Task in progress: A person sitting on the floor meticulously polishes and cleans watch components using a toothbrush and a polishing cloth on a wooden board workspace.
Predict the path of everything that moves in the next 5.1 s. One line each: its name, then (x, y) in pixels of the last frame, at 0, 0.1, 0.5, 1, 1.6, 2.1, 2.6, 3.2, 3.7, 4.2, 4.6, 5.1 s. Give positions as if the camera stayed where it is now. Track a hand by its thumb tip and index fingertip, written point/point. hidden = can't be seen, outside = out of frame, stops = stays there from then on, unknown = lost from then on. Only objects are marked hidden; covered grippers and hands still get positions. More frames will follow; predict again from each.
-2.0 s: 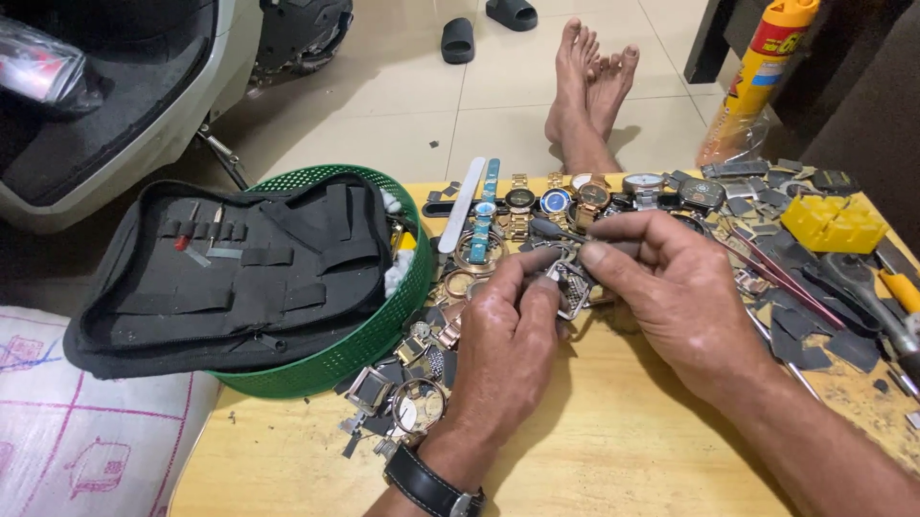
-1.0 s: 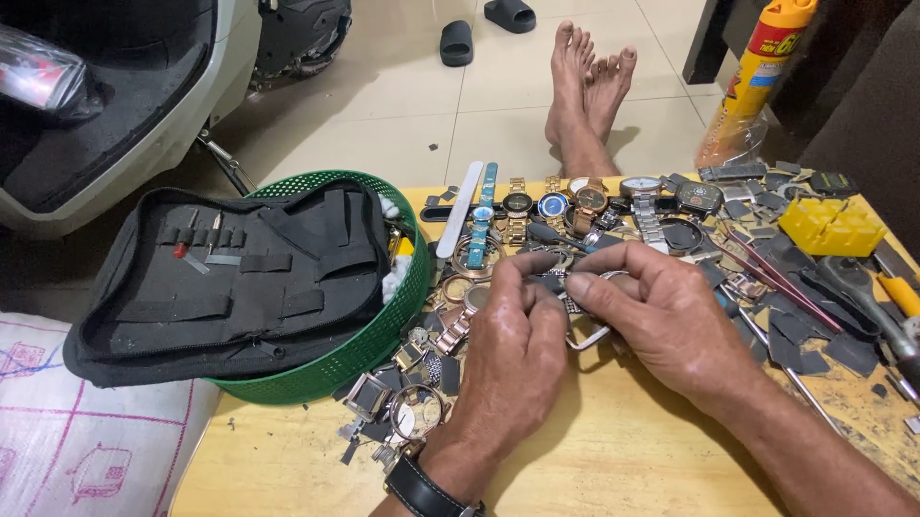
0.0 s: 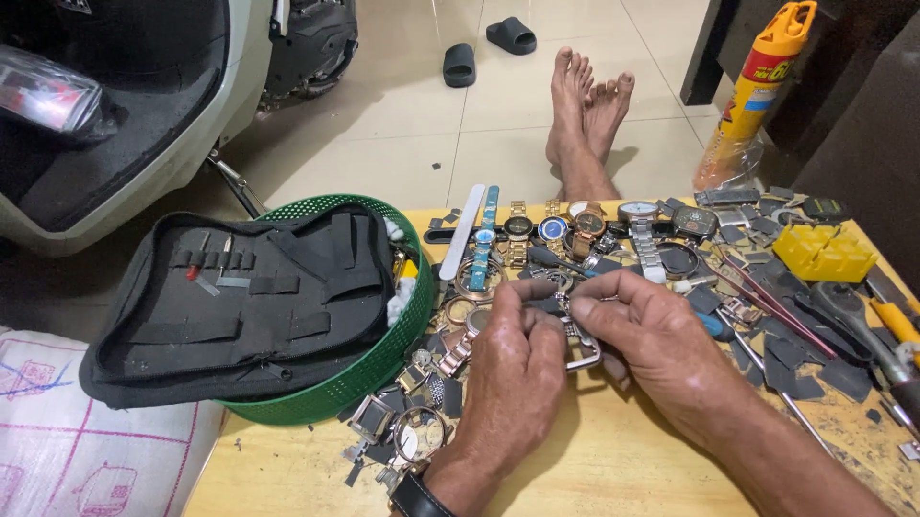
left hand: (549, 323)/(553, 289) (548, 322)/(552, 287) (541, 320)/(544, 282) (551, 325)/(553, 293) (549, 318)/(548, 292) (551, 324)/(557, 304) (550, 322)/(560, 302) (554, 322)/(565, 315) (548, 318)/(555, 305) (552, 321)/(564, 315) (552, 321)/(563, 318) (548, 318)/(559, 310)
right hand: (583, 311)/(574, 303) (582, 313)/(572, 304) (574, 332)/(565, 300) (588, 306)/(578, 301) (579, 325)/(571, 296) (589, 300)/(586, 296) (580, 328)/(575, 298) (587, 312)/(576, 294) (576, 328)/(569, 297) (585, 308)/(581, 294) (588, 306)/(584, 296) (576, 331)/(571, 295)

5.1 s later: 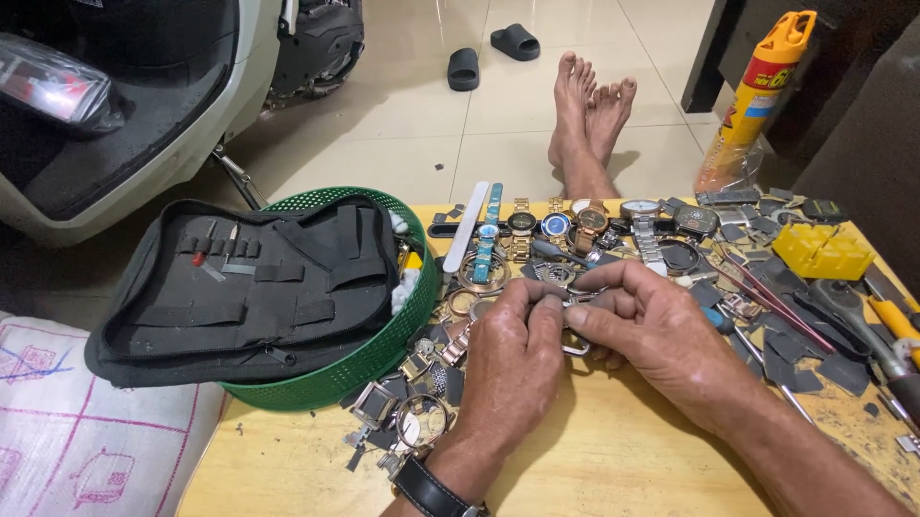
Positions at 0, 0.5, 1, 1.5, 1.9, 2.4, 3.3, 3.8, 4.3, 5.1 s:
left hand: (551, 307)/(562, 300) (555, 306)/(558, 286) (560, 298)/(570, 301) (557, 307)/(566, 300) (550, 306)/(561, 299) (562, 312)/(568, 305) (557, 311)/(560, 293) (543, 302)/(562, 295) (549, 306)/(555, 281) (546, 309)/(557, 286)
right hand: (578, 320)/(573, 286) (582, 319)/(576, 300) (589, 311)/(583, 301) (597, 295)/(592, 282) (595, 298)/(586, 282) (595, 304)/(586, 286) (600, 304)/(593, 281) (588, 319)/(575, 296) (584, 320)/(572, 297) (576, 318)/(561, 309)

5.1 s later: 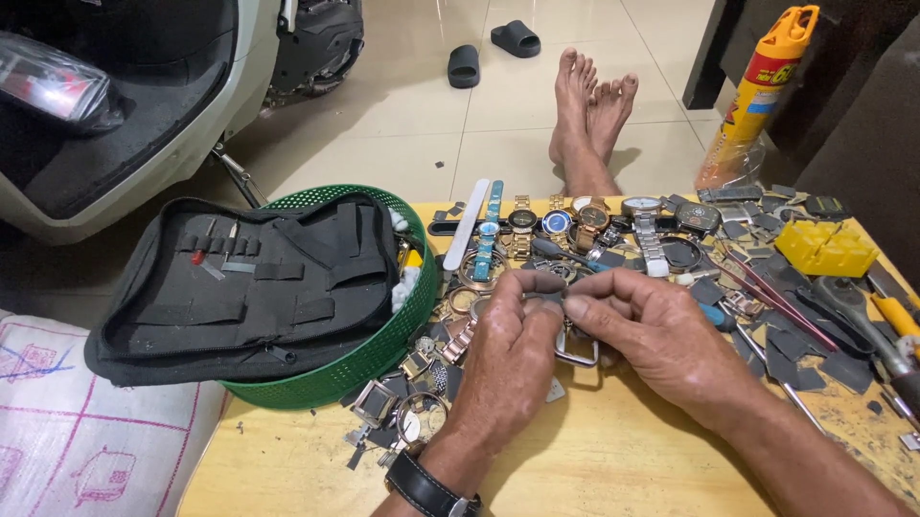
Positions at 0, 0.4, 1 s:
silver square watch case with metal band: (576, 339) (583, 330) (587, 314)
left hand: (548, 306)/(559, 283) (559, 321)/(563, 289) (571, 316)/(566, 290)
right hand: (577, 315)/(563, 306) (589, 304)/(586, 286) (603, 290)/(603, 277)

